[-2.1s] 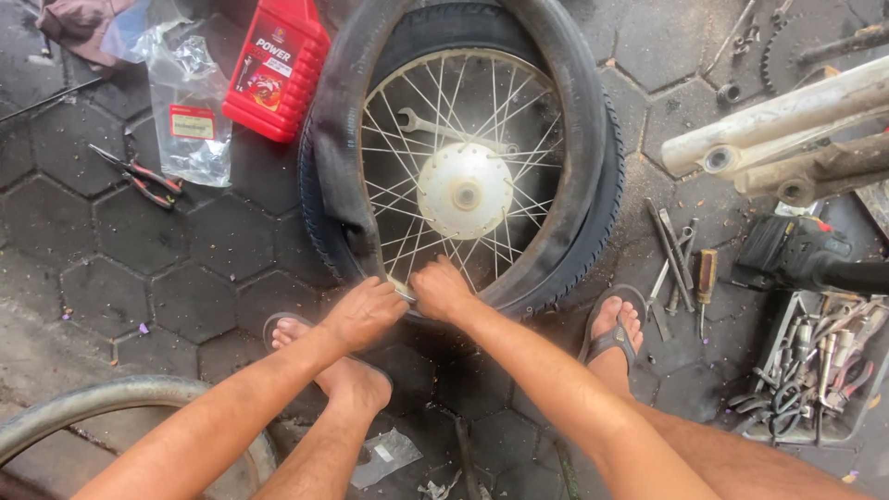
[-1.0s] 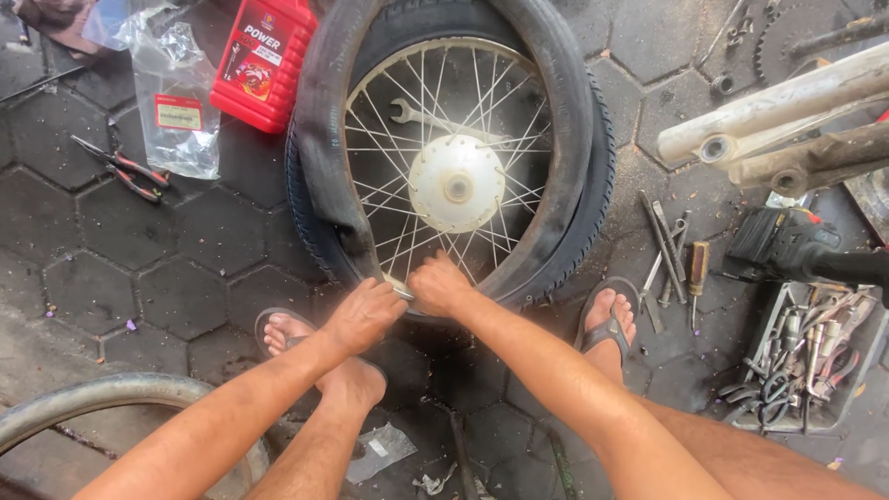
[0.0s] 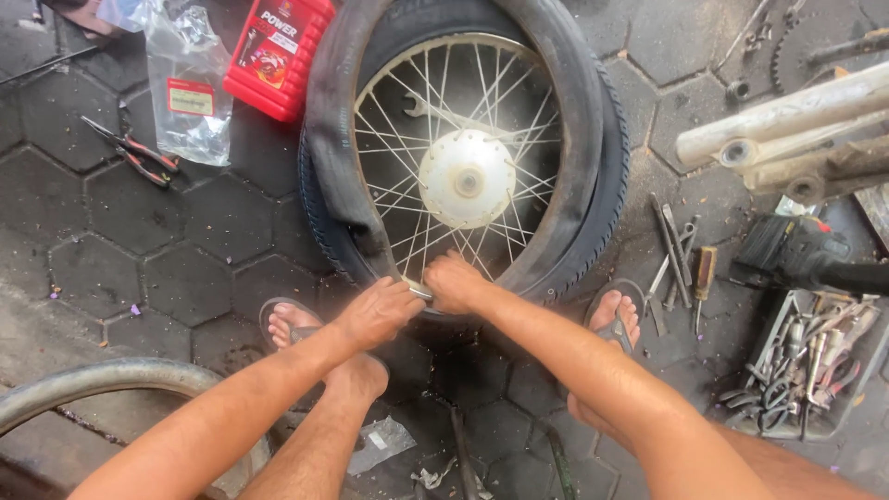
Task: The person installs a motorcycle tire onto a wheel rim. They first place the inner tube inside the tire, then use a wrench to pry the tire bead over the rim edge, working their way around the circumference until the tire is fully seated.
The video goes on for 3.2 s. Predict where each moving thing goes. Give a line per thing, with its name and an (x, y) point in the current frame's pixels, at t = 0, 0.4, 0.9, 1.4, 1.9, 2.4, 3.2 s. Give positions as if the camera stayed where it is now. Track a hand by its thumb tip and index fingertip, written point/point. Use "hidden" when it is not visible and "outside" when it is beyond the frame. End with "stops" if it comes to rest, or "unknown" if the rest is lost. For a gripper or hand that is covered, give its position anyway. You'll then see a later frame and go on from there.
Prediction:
black rubber inner tube: (583, 122) (585, 124) (577, 123) (573, 121) (587, 119) (587, 120) (649, 170)
left hand: (405, 323)/(412, 312) (413, 318)/(415, 314) (418, 324)/(421, 311) (419, 318)/(421, 315) (402, 326)/(420, 311) (411, 317)/(419, 311) (417, 305)/(422, 278)
right hand: (437, 300)/(438, 288) (435, 304)/(439, 289) (442, 299)/(446, 285) (443, 301)/(443, 286) (440, 291)/(440, 282) (443, 298)/(445, 287) (502, 265)/(504, 257)

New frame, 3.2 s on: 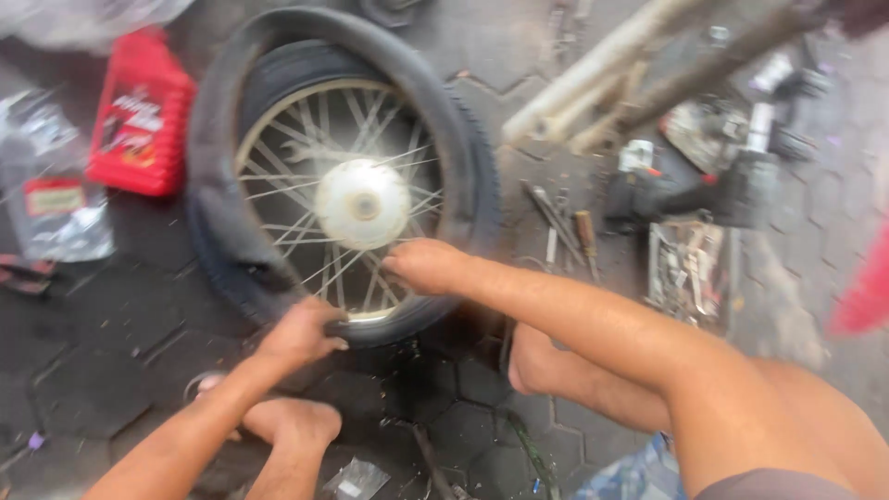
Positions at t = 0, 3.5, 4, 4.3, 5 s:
left hand: (342, 342)/(340, 315) (316, 377)/(310, 356) (291, 406)/(273, 382) (298, 389)/(279, 360) (285, 391)/(268, 363)
right hand: (403, 276)/(404, 269) (861, 314)/outside (361, 285)/(361, 278) (351, 297)/(351, 292) (351, 298)/(354, 298)

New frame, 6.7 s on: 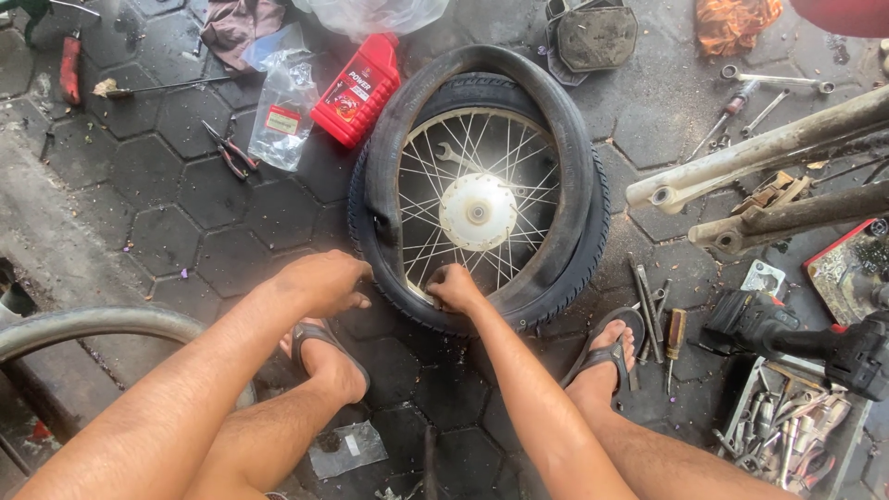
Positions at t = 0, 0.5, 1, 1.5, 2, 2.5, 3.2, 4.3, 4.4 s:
black rubber inner tube: (576, 167) (576, 167) (576, 167) (576, 167) (576, 167) (576, 167) (576, 167) (589, 187) (587, 193)
left hand: (365, 304)/(364, 283) (366, 305)/(363, 286) (368, 305)/(365, 284) (368, 307)/(367, 286) (368, 307)/(367, 287) (368, 307)/(365, 289) (370, 311)/(368, 294) (461, 325)/(472, 309) (449, 322)/(458, 307)
right hand: (430, 289)/(428, 289) (424, 290)/(425, 287) (422, 286)/(427, 285) (420, 287)/(424, 287) (420, 286)/(422, 283) (416, 272)/(424, 271) (414, 271)/(425, 265) (510, 287)/(512, 281) (508, 284)/(512, 277)

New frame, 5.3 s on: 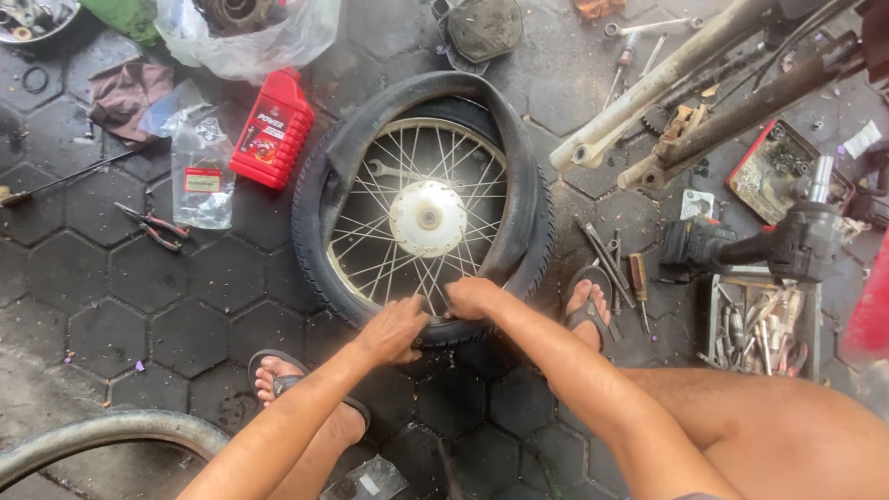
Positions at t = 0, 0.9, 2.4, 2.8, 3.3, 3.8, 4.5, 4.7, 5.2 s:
black rubber inner tube: (521, 174) (526, 166) (553, 171) (542, 186) (547, 191) stops
left hand: (413, 353)/(419, 322) (393, 347)/(407, 318) (394, 343)/(408, 317) (397, 341)/(408, 327) (400, 340)/(412, 324) (407, 354)/(416, 319) (390, 353)/(409, 319) (391, 350)/(411, 316) (365, 334)/(383, 305)
right hand: (446, 314)/(453, 305) (453, 350)/(459, 323) (440, 288)/(438, 269) (437, 312)/(429, 300) (420, 314)/(421, 304) (426, 315)/(432, 309) (425, 325)/(422, 312) (428, 344)/(423, 324) (403, 329)/(407, 317)

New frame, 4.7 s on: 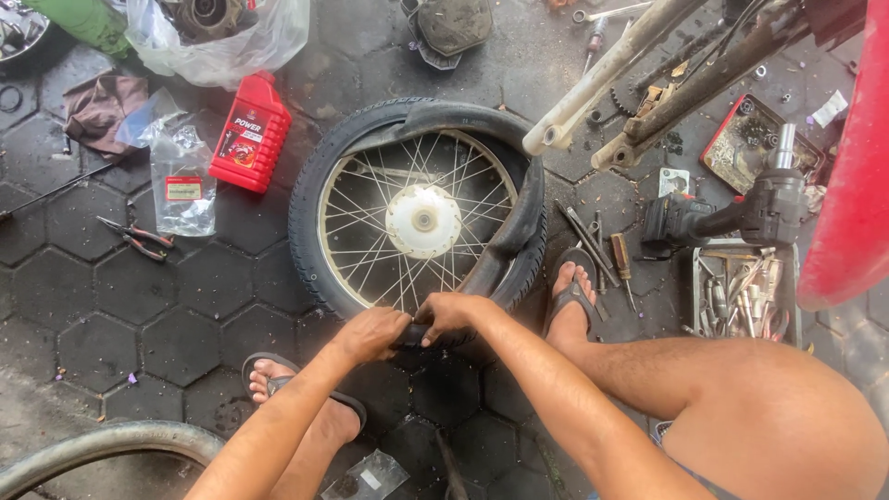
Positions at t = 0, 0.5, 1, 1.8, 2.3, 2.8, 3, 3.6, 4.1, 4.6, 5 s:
spoked motorcycle wheel with black tire: (422, 221) (421, 227) (424, 234) (425, 222) (424, 226) (427, 227) stops
black rubber inner tube: (531, 185) (529, 184) (533, 217) (545, 210) (527, 213) (531, 216) (532, 216) (531, 215) (538, 215) (511, 277) (475, 279)
left hand: (387, 355)/(404, 319) (359, 341)/(375, 311) (380, 356)/(385, 311) (392, 353)/(402, 323) (401, 354)/(405, 327) (351, 344)/(380, 303) (356, 348)/(379, 318) (364, 336)/(378, 315) (372, 358)/(394, 325) (325, 321)/(353, 291) (333, 322)/(355, 283)
right hand: (424, 346)/(418, 327) (397, 333)/(401, 320) (521, 271)/(522, 265) (425, 309)/(425, 299) (421, 324)/(423, 325) (422, 321)/(420, 317) (421, 348)/(423, 335) (448, 368)/(446, 337) (447, 361)/(447, 337) (448, 293)/(446, 280) (506, 248)/(507, 245)

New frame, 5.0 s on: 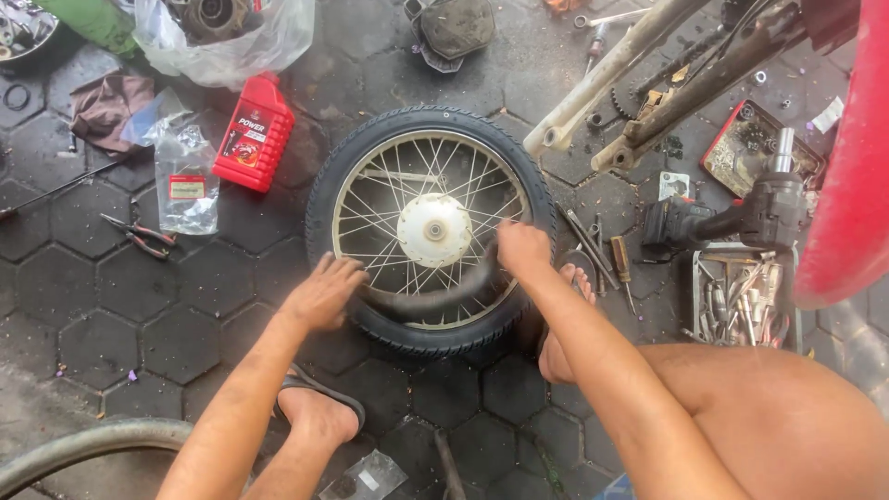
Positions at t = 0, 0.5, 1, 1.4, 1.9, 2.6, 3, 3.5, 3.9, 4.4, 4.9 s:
black rubber inner tube: (479, 278) (480, 283) (493, 283) (496, 279) (503, 281) (505, 279) (505, 275) (433, 314) (391, 302) (398, 308) (403, 317)
left hand: (338, 318)/(360, 280) (402, 355)/(412, 329) (394, 356)/(410, 332) (382, 353)/(404, 310) (346, 339)/(378, 319) (365, 333)/(378, 321) (378, 361)/(400, 323) (348, 320)/(366, 295) (387, 359)/(398, 332) (382, 341)/(389, 327) (371, 354)/(389, 327)
right hand: (511, 247)/(511, 244) (442, 290)/(444, 285) (424, 329)/(423, 325) (421, 321)/(423, 311) (416, 356)/(419, 343) (422, 366)/(424, 344) (421, 362)/(428, 340) (447, 310)/(449, 292) (419, 329)/(414, 312) (414, 323)/(400, 310) (406, 336)/(398, 324)

